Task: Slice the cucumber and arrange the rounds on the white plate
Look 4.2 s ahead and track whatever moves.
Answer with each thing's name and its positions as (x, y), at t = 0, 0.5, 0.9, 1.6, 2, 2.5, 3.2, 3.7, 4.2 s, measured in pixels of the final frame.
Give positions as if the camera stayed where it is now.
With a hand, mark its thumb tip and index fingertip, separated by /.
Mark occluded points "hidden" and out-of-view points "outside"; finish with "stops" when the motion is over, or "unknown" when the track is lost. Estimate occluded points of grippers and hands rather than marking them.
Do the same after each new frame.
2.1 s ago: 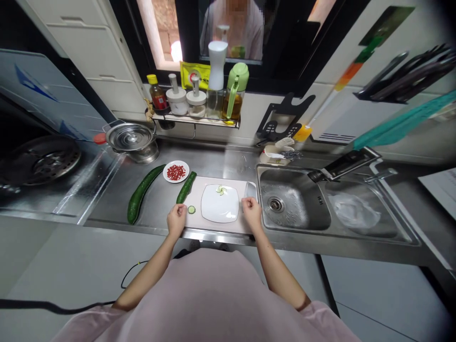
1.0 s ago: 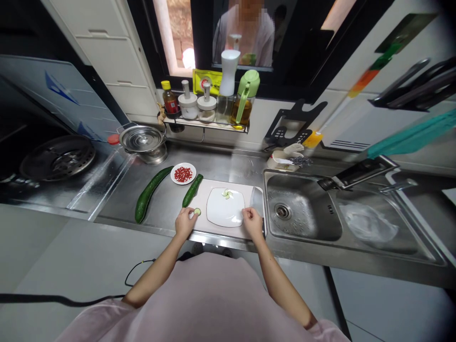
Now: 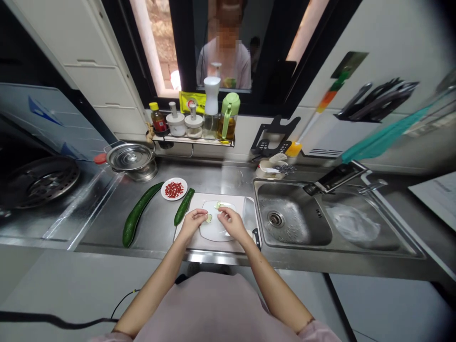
thin cucumber slice: (209, 218) (215, 209) (218, 209) (224, 207) (226, 208) (231, 218) stops
left hand: (209, 215)/(207, 214) (212, 201)/(215, 213) (220, 207)/(217, 210) (226, 210)/(223, 205) (227, 210)/(225, 202) (229, 220)/(230, 213) stops
right hand: (219, 215)/(218, 211) (219, 208)/(217, 210) (221, 210)/(219, 211) (227, 211)/(228, 215) (229, 211)/(229, 216) (233, 221)/(233, 225) (235, 220)/(235, 221) (235, 225)/(234, 222) (235, 226)/(233, 222)

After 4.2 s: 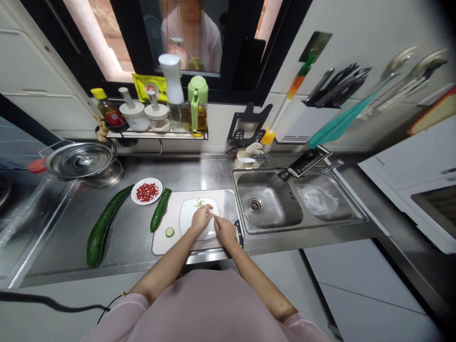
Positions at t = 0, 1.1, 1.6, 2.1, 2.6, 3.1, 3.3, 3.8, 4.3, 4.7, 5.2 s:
thin cucumber slice: (170, 232) (170, 232) (170, 232) (170, 232) (170, 232) (168, 231) (169, 231) (169, 230) (171, 219) (185, 213) (187, 213)
left hand: (211, 213)/(213, 209) (211, 214)/(213, 210) (201, 209)/(199, 206) (168, 223)/(166, 221) (162, 234)/(161, 231) (169, 233)/(165, 232) (168, 232)/(165, 232) (167, 230)/(165, 233) (173, 218)/(170, 220) (185, 214)/(184, 213) (186, 209)/(190, 214)
right hand: (216, 221)/(214, 216) (216, 223)/(214, 217) (225, 215)/(223, 212) (223, 216)/(220, 213) (222, 220)/(220, 216) (220, 220)/(219, 217) (220, 220)/(219, 217) (221, 222)/(219, 218) (210, 214)/(208, 210) (188, 212)/(187, 211) (190, 213)/(188, 214)

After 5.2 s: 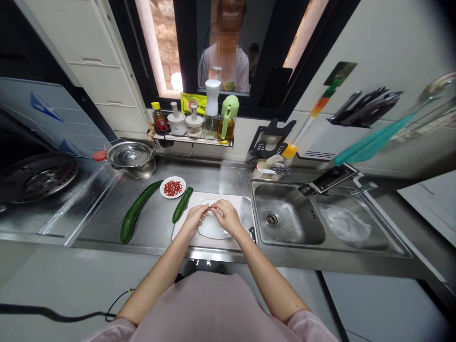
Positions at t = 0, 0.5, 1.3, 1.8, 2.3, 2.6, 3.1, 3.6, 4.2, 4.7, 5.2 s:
thin cucumber slice: (209, 208) (211, 208) (215, 206) (215, 206) (215, 207) (214, 207) (220, 211) (228, 214) stops
left hand: (209, 204)/(210, 211) (212, 205)/(210, 207) (215, 206)/(213, 205) (216, 206)/(214, 206) (215, 207)/(212, 204) (216, 209)/(213, 201) (219, 212)/(216, 208) (226, 217)/(226, 216) stops
right hand: (212, 208)/(209, 209) (214, 206)/(213, 209) (216, 206)/(216, 210) (218, 207)/(216, 210) (215, 206)/(216, 210) (215, 208)/(218, 211) (219, 211)/(225, 214) (229, 215)/(234, 216) stops

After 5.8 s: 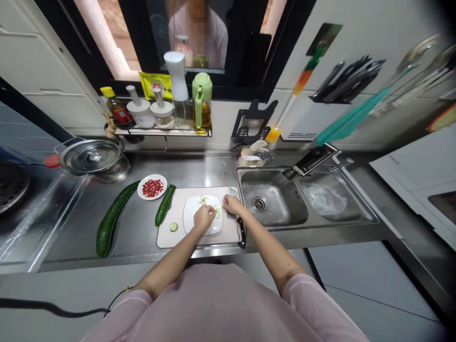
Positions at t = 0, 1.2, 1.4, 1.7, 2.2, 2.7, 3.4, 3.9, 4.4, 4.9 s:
left hand: (213, 213)/(214, 213) (215, 211)/(214, 211) (215, 211)/(214, 211) (215, 211)/(214, 211) (215, 211)/(213, 212) (214, 211)/(213, 209) (172, 221)/(171, 217) (169, 229)/(167, 224) (171, 227)/(170, 226) (175, 219)/(174, 217)
right hand: (224, 206)/(224, 204) (220, 209)/(222, 207) (219, 211)/(223, 209) (220, 213)/(223, 210) (221, 211)/(223, 211) (223, 206)/(225, 207) (237, 209)/(237, 209) (229, 212)/(229, 211) (228, 215)/(229, 214) (217, 214)/(218, 213)

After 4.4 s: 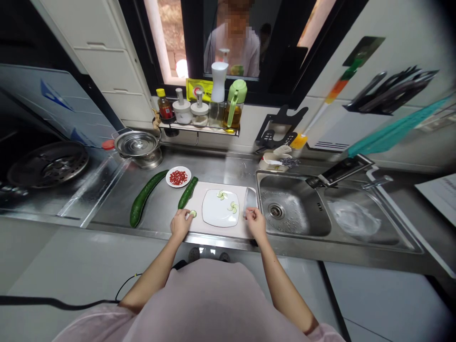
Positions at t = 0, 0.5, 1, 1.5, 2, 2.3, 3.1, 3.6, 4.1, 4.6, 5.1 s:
thin cucumber slice: (193, 214) (197, 209) (212, 199) (214, 203) (216, 201) (219, 203) (220, 209) (219, 216) stops
left hand: (192, 214)/(190, 213) (197, 206)/(196, 205) (213, 203)/(212, 198) (210, 197)/(210, 200) (215, 198)/(216, 208) (218, 202)/(217, 206) (220, 211)/(217, 206) (217, 217)/(218, 211) stops
right hand: (247, 211)/(247, 211) (237, 207)/(236, 207) (215, 203)/(214, 202) (217, 203)/(217, 204) (219, 203)/(217, 204) (221, 205)/(219, 206) (222, 212)/(221, 214) (223, 218)/(222, 221) (222, 219)/(222, 220) stops

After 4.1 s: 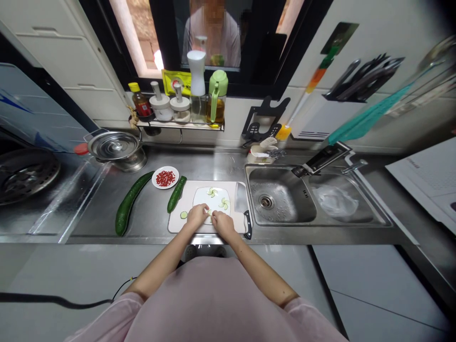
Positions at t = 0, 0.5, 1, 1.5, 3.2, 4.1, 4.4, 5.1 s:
left hand: (207, 214)/(209, 210) (207, 214)/(209, 212) (207, 214)/(209, 212) (207, 214)/(209, 212) (176, 210)/(176, 210) (183, 214)/(182, 212) stops
right hand: (213, 217)/(213, 217) (212, 219)/(212, 218) (212, 220)/(212, 218) (212, 220)/(212, 219) (243, 204)/(241, 203) (240, 207)/(239, 207) stops

